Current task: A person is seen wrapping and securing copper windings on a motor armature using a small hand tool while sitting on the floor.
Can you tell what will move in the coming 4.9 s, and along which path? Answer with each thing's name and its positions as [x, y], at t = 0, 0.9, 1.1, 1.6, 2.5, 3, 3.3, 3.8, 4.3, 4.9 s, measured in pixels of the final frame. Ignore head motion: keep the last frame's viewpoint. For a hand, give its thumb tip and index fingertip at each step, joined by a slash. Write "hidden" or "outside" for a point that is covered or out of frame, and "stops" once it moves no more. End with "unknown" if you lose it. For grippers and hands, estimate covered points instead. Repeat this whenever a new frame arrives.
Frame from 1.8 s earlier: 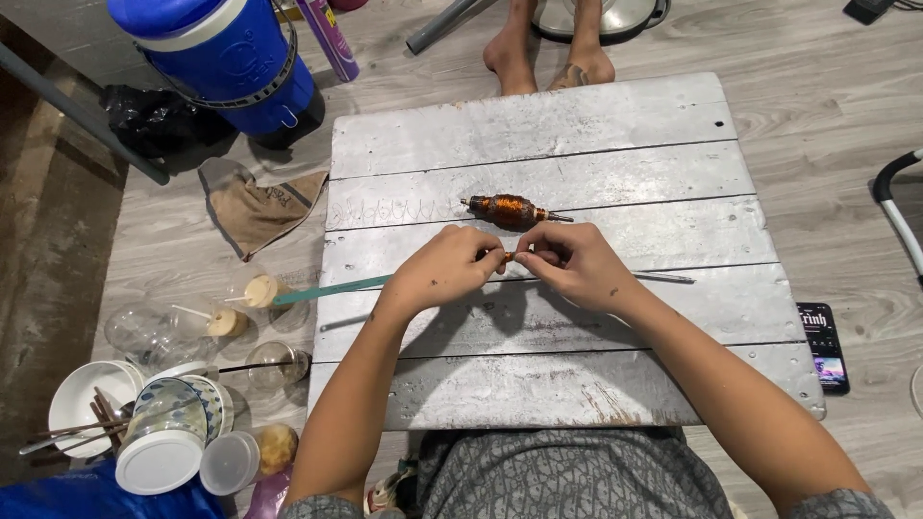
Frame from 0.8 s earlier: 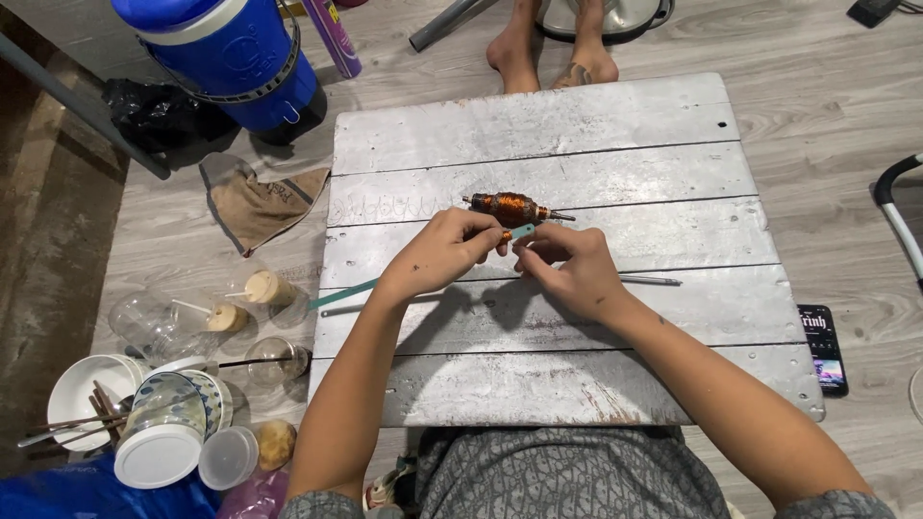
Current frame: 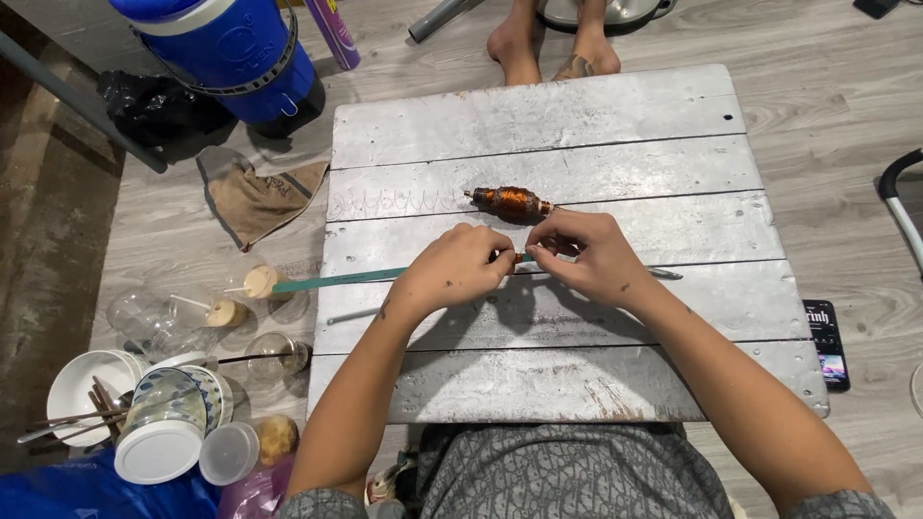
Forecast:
green hacksaw blade with copper winding: [404, 272] [429, 265] [431, 268] [409, 275] [417, 273] [425, 270] [419, 269] [390, 245] [312, 233] [121, 248]
dark gray metal blade: [623, 265] [623, 265] [623, 265] [623, 265] [623, 265] [623, 265] [623, 265] [640, 263] [654, 260] [728, 272]
left hand: [503, 257]/[495, 288] [501, 228]/[505, 257] [510, 245]/[517, 272] [504, 257]/[505, 281] [505, 232]/[518, 240] [515, 225]/[516, 238] [507, 210]/[504, 234] [445, 175]/[456, 194] [326, 147]/[343, 172] [72, 131]/[82, 115]
right hand: [534, 248]/[526, 244] [523, 251]/[520, 245] [530, 244]/[525, 241] [529, 255]/[524, 254] [530, 250]/[527, 248] [527, 246]/[527, 240] [522, 241]/[518, 235] [547, 228]/[536, 221] [628, 260]/[607, 235] [701, 278]/[681, 246]

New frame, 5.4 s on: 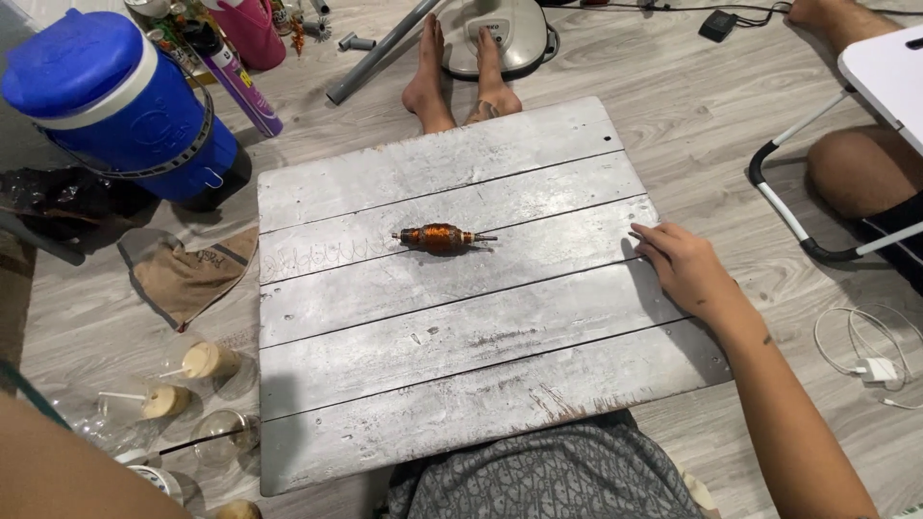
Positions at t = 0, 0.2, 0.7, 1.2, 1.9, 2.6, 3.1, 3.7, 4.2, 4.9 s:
green hacksaw blade with copper winding: [26, 389] [94, 375] [356, 319] [367, 309] [366, 316] [381, 315] [372, 312] [376, 323] [383, 308] [367, 310]
dark gray metal blade: [656, 245] [652, 247] [635, 254] stops
left hand: outside/[12, 246] [91, 204]/[124, 217] [453, 269]/[460, 284] [440, 280]/[449, 293] [437, 267]/[451, 269] [458, 293]/[464, 300] [431, 258]/[447, 259] [458, 302]/[465, 312] [451, 261]/[453, 279] [436, 267]/[443, 279]
right hand: [642, 245]/[630, 227] [643, 247]/[629, 218] [518, 269]/[498, 258] [470, 277]/[471, 277] [461, 276]/[465, 276] [482, 246]/[477, 249] [468, 280]/[473, 282] [478, 257]/[477, 259] [473, 271]/[471, 270] [467, 279]/[467, 280]

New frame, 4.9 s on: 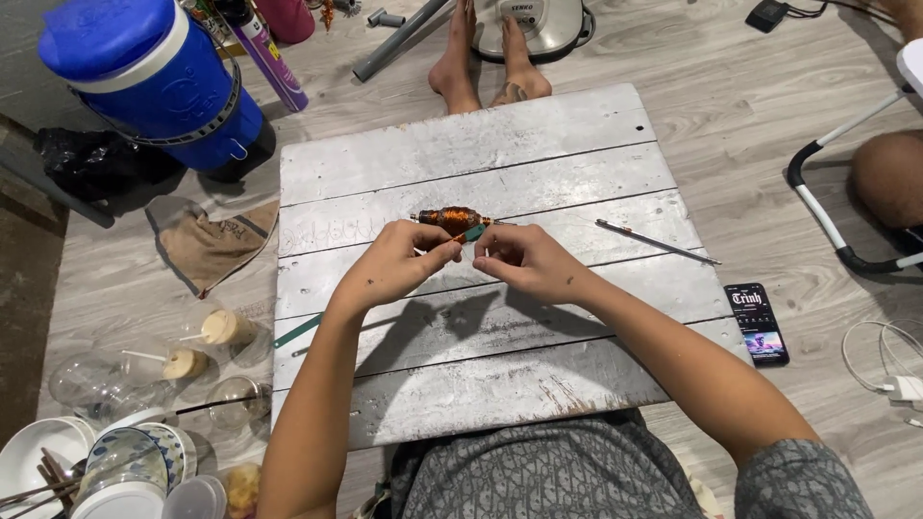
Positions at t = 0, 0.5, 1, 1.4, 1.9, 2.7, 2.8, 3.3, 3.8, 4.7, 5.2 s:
green hacksaw blade with copper winding: [379, 285] [383, 301] [393, 290] [381, 295] [382, 304] [381, 289] [397, 295] [377, 283] [369, 302] [402, 296] [376, 326]
left hand: [450, 247]/[456, 260] [469, 283]/[474, 295] [463, 264]/[471, 274] [456, 246]/[456, 267] [465, 267]/[467, 281] [455, 248]/[457, 265] [474, 278]/[476, 292] [450, 257]/[457, 268] [446, 260]/[453, 263] [470, 283]/[476, 299] [462, 292]/[475, 279]
right hand: [480, 261]/[480, 263] [488, 257]/[488, 258] [484, 264]/[483, 266] [482, 262]/[485, 264] [481, 270]/[481, 271] [479, 270]/[481, 277] [478, 269]/[485, 271] [481, 282]/[484, 286] [477, 278]/[479, 280] [490, 254]/[481, 256] [498, 315]/[501, 311]

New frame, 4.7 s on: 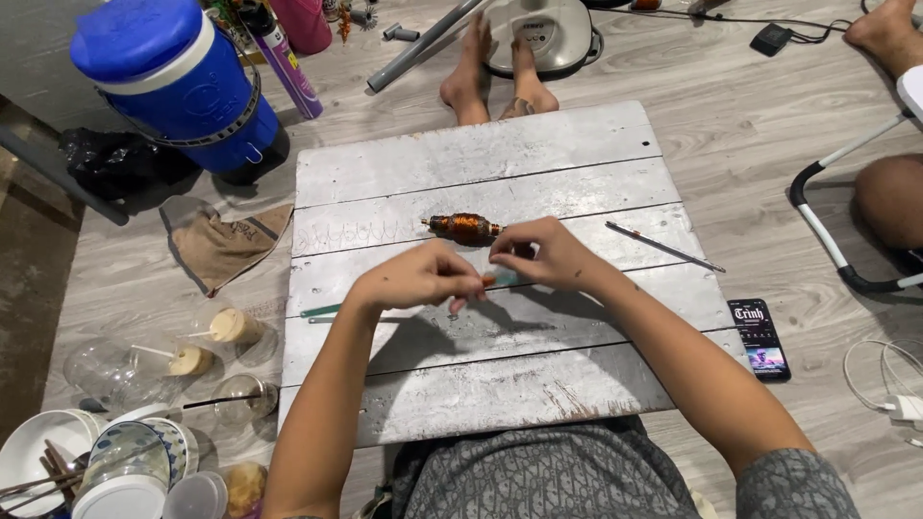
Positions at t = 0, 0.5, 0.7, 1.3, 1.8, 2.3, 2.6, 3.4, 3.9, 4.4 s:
green hacksaw blade with copper winding: [410, 294] [384, 321] [372, 323] [372, 348] stops
black smartphone: [757, 339] [757, 339] [757, 339] [742, 316] [772, 286] [807, 154] [572, 198] [479, 231] [475, 240] [478, 243]
left hand: [478, 282]/[484, 298] [470, 291]/[482, 279] [460, 293]/[484, 271] [493, 332]/[476, 271] [485, 325]/[475, 268] [521, 298]/[517, 222] [501, 301]/[489, 213] [488, 304]/[461, 215] [456, 308]/[458, 203] [467, 298]/[457, 210]
right hand: [498, 254]/[489, 257] [505, 314]/[507, 311] [544, 327]/[539, 316] [730, 342]/[774, 298] [748, 310]/[791, 278] [733, 201]/[895, 121] [542, 255]/[607, 150] [475, 287]/[518, 175] [488, 297]/[500, 201] [493, 304]/[506, 204]

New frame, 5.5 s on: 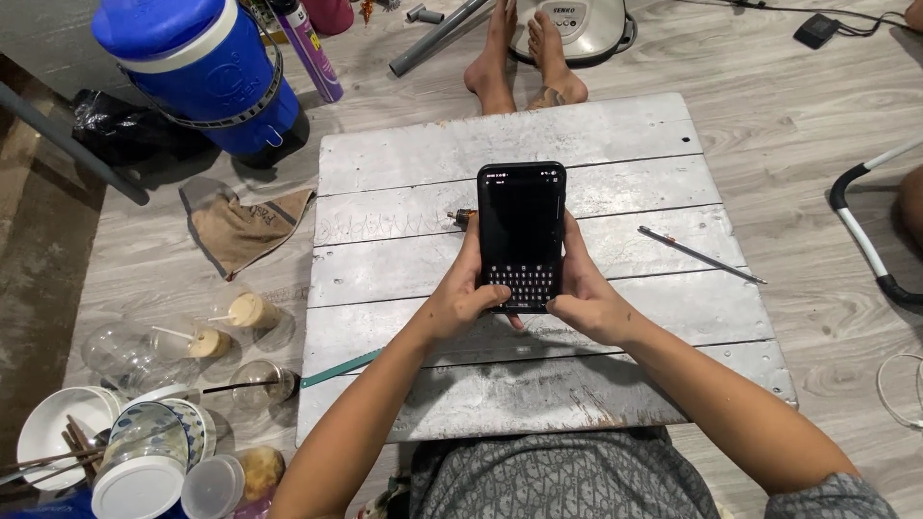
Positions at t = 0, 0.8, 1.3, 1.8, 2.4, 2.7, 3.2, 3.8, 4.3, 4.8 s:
green hacksaw blade with copper winding: [392, 350] [392, 350] [392, 350] [392, 350] [392, 350] [392, 350] [406, 337] [402, 301] [403, 252] [429, 301]
black smartphone: [521, 238] [573, 225] [618, 216] [734, 338] [799, 406] [807, 402] stops
left hand: [503, 289]/[500, 201] [474, 270]/[482, 255] [486, 330]/[493, 293] [477, 319]/[480, 294] [477, 306]/[478, 297] [464, 310]/[484, 278] [479, 310]/[478, 295] [474, 252]/[477, 247] [468, 222]/[471, 233] [496, 308]/[500, 322]
right hand: [550, 307]/[549, 203] [598, 217]/[569, 179] [639, 204]/[617, 189] unknown

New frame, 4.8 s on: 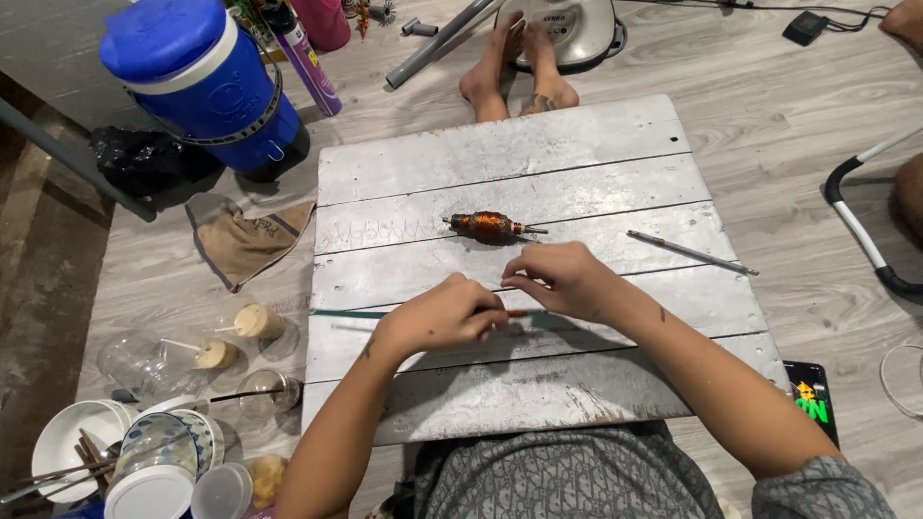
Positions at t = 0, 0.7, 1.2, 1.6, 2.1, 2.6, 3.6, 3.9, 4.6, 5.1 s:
green hacksaw blade with copper winding: [430, 313] [436, 312] [412, 282] [407, 310] [431, 290] [413, 289] [418, 293] [416, 292] [411, 295] [412, 313]
left hand: [497, 317]/[502, 330] [495, 308]/[496, 328] [469, 254]/[475, 271] [484, 305]/[482, 317] [489, 278]/[488, 293] [474, 259]/[473, 279] [476, 260]/[477, 284] [465, 256]/[475, 279] [472, 263]/[476, 282] [486, 298]/[482, 316]
right hand: [510, 280]/[505, 277] [511, 272]/[509, 275] [505, 284]/[502, 285] [511, 274]/[509, 275] [507, 271]/[505, 275] [504, 280]/[502, 284] [507, 283]/[509, 290] [510, 279]/[511, 283] [500, 289]/[503, 298] [508, 289]/[510, 297]

